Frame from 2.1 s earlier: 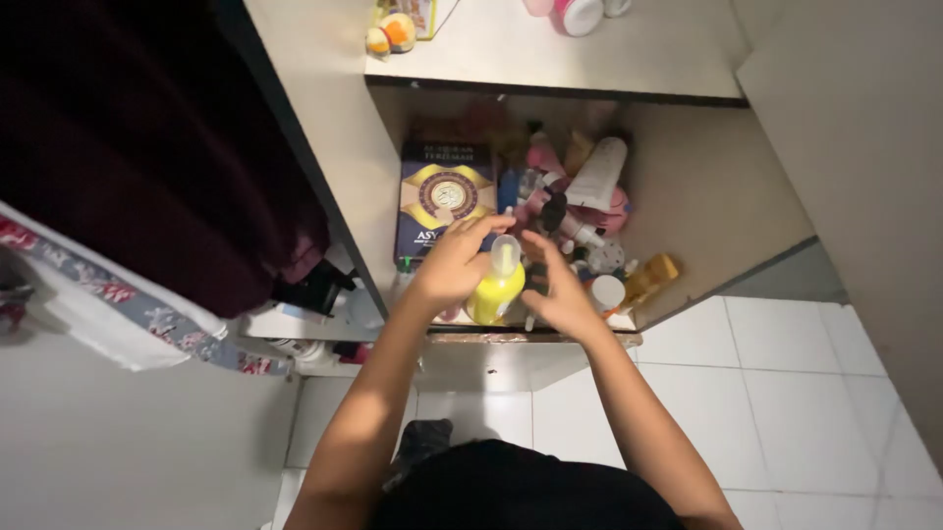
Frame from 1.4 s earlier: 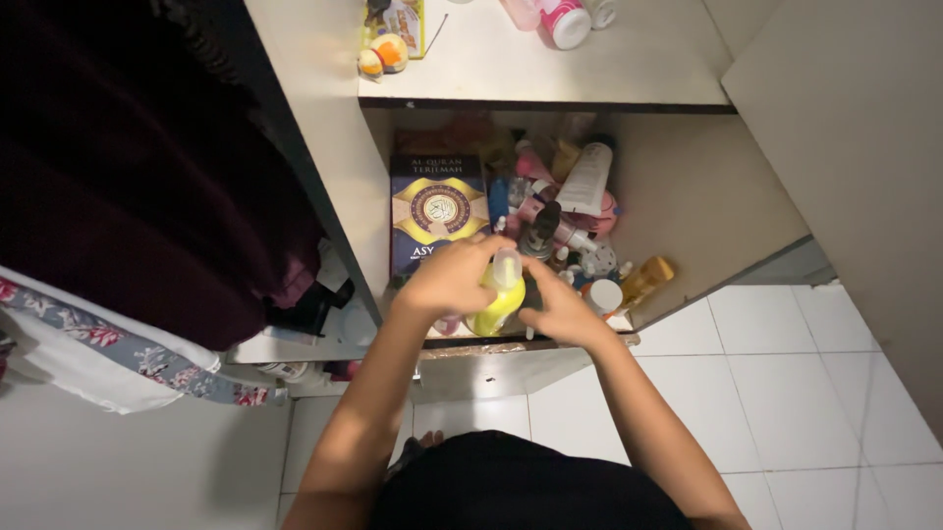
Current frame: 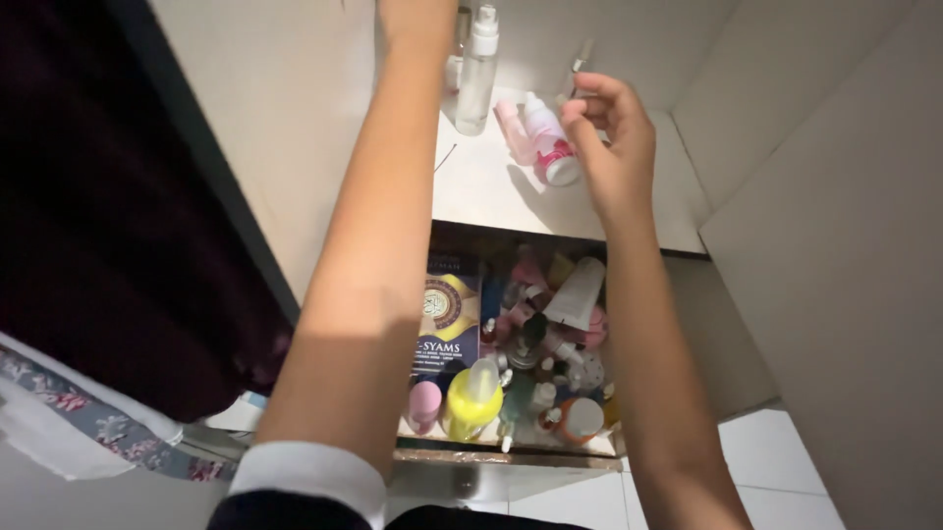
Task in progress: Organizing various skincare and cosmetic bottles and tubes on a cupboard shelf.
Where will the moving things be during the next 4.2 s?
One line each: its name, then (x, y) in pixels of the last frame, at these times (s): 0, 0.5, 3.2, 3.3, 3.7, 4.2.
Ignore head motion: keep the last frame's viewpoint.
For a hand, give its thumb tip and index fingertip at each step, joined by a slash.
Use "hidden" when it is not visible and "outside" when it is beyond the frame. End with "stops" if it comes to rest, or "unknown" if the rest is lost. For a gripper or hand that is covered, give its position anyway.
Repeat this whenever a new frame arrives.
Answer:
right hand: (568, 106)/(580, 80) (594, 106)/(600, 75) (654, 130)/(697, 109) (652, 130)/(700, 109) (653, 114)/(710, 80) (646, 124)/(701, 115)

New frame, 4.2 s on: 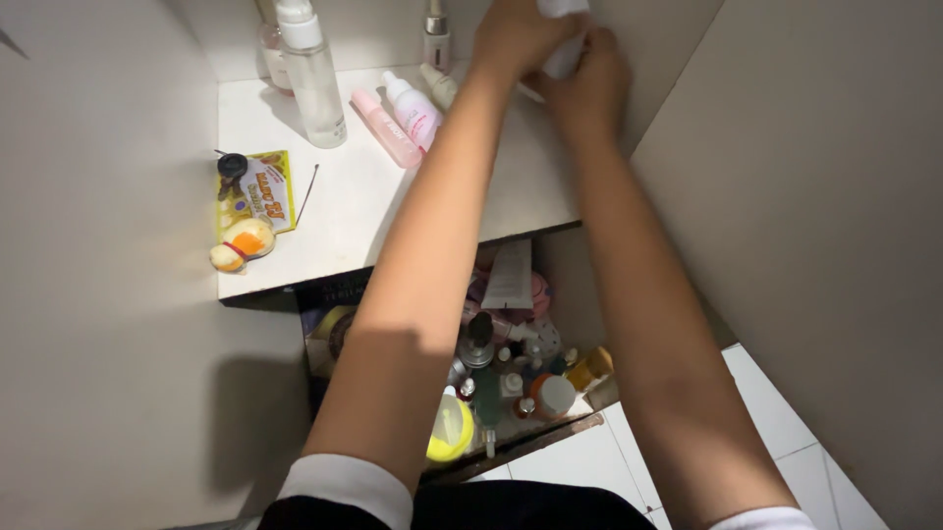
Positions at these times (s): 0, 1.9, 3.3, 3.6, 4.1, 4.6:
white pump bottle: (563, 41) hidden outside stops
clear spray bottle with white cap: (312, 81) hidden hidden (473, 91) outside outside
left hand: (581, 21)/(549, 4) (311, 77)/(285, 80) (477, 5)/(443, 8) (507, 36)/(472, 2) (541, 14)/outside outside
right hand: (524, 71)/(577, 44) (442, 87)/(442, 80) (394, 163)/(431, 140) (492, 122)/(504, 100) (516, 47)/(524, 26) (524, 28)/(536, 4)

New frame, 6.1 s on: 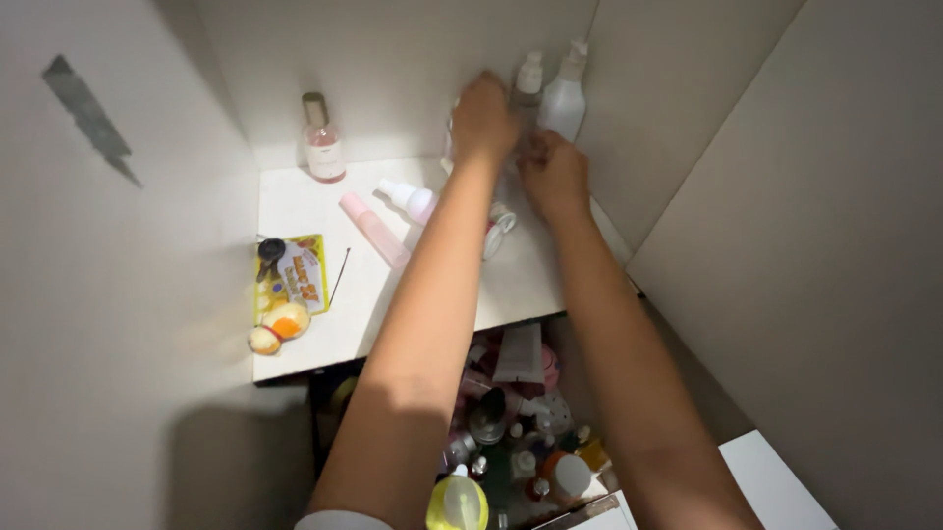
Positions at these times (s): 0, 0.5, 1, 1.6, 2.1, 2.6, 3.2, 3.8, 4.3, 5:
clear spray bottle with white cap: (526, 97) (403, 131) stops
small pink dropper bottle: (449, 144) (449, 144) (426, 164) (439, 173) (511, 173) (522, 173) (392, 186) stops
slim cream spray bottle: (501, 218) (501, 218) (501, 218) (501, 218) (501, 218) (501, 218) (419, 202) (448, 134) (434, 126) (320, 154)
left hand: (513, 106)/(498, 89) (444, 128)/(437, 108) (403, 217)/(434, 192) (395, 235)/(425, 213) (397, 234)/(417, 211) (395, 234)/(416, 211) (395, 230)/(414, 203) (391, 226)/(415, 204) (391, 229)/(413, 206) (375, 239)/(400, 206)
right hand: (527, 158)/(533, 133) (489, 119)/(498, 98) (466, 117)/(475, 107) (504, 122)/(512, 114) (556, 135)/(565, 123) (572, 119)/(580, 112) (449, 210)/(473, 204) (468, 156)/(483, 138) (462, 148)/(483, 144) (301, 114)/(315, 93)

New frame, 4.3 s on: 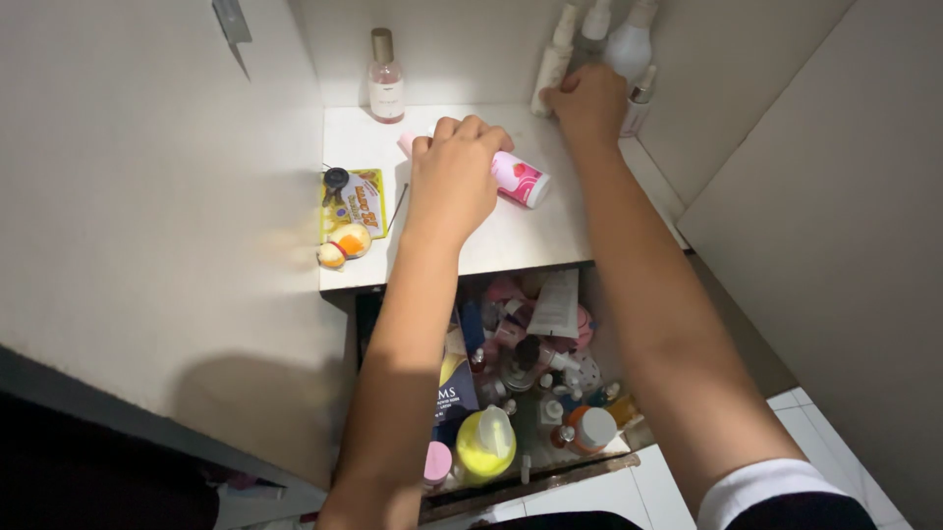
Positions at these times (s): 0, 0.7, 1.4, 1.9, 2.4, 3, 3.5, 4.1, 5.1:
pink glass perfume bottle: (386, 85) (386, 85) (402, 84) (504, 37) (532, 49) (500, 64) (496, 90) (515, 60) hidden
left hand: (480, 171)/(505, 150) (460, 180)/(490, 149) (448, 180)/(472, 155) (457, 180)/(485, 153) (472, 175)/(490, 144) (510, 126)/(478, 95) (487, 132)/(471, 64) (504, 126)/(486, 91) (495, 123)/(485, 133)
right hand: (544, 96)/(565, 93) (396, 43)/(411, 22) (413, 37)/(424, 34) outside/(545, 2) outside/(566, 12) outside (536, 90)/(508, 43) (519, 76)/outside unknown

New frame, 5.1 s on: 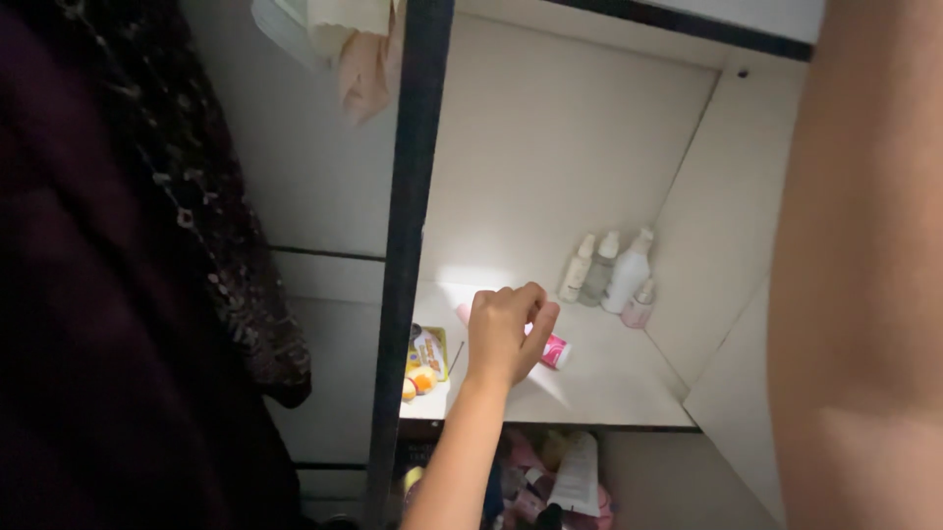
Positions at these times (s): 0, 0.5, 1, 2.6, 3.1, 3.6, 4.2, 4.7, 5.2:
pink and white spray bottle: (550, 349) (550, 349) (550, 349) (550, 349) (550, 349) (532, 332) (601, 292) (564, 284) (569, 267)
slim pale pink tube: (463, 312) (463, 312) (463, 312) hidden hidden (461, 321) (519, 322) (525, 265) (558, 252)
left hand: (554, 305)/(544, 311) (545, 301)/(537, 304) (615, 203)/(615, 164) (699, 43)/outside (587, 201)/(579, 167) (496, 338)/(480, 326) (518, 320)/(505, 328) (515, 280)/(519, 289) (564, 289)/(540, 269)

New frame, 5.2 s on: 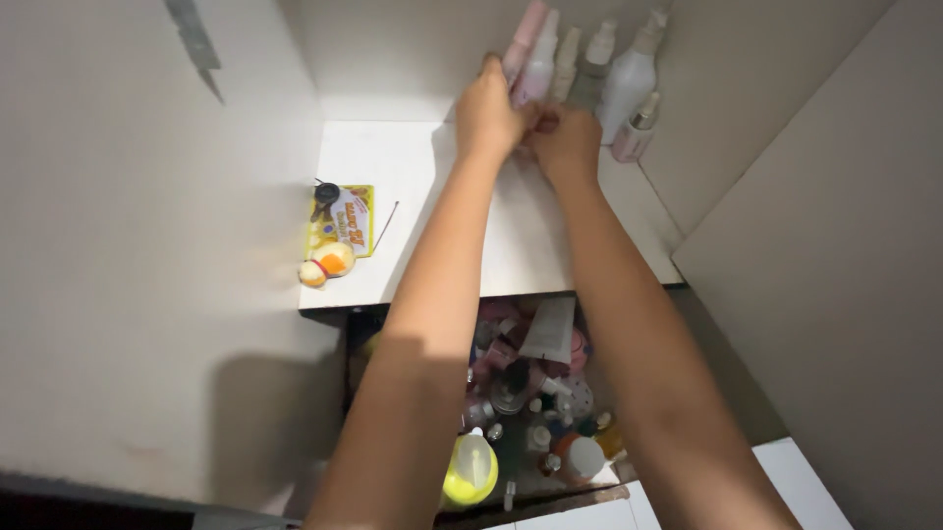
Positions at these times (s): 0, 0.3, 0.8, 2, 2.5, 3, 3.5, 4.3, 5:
yellow pump bottle: (469, 470) (469, 470) (469, 470) (469, 470) (469, 470) (469, 470) (469, 470) (444, 514) outside
pink and white spray bottle: (536, 66) (537, 59) (537, 74) (526, 120) (526, 120) (526, 120) hidden hidden hidden
slim pale pink tube: (522, 43) (514, 47) (505, 62) (640, 149) (646, 146) (650, 141) hidden hidden hidden
left hand: (534, 101)/(501, 73) (533, 94)/(501, 67) (520, 108)/(497, 80) (626, 183)/(618, 152) (625, 173)/(617, 159) (629, 178)/(618, 164) (597, 282)/(577, 250) (427, 479)/(426, 448) (398, 520)/(436, 452)
right hand: (523, 136)/(530, 121) (534, 126)/(536, 116) (530, 126)/(539, 111) (617, 244)/(628, 214) (617, 246)/(625, 216) (612, 244)/(627, 212) (616, 311)/(624, 292) outside/(478, 457) outside/(514, 448)

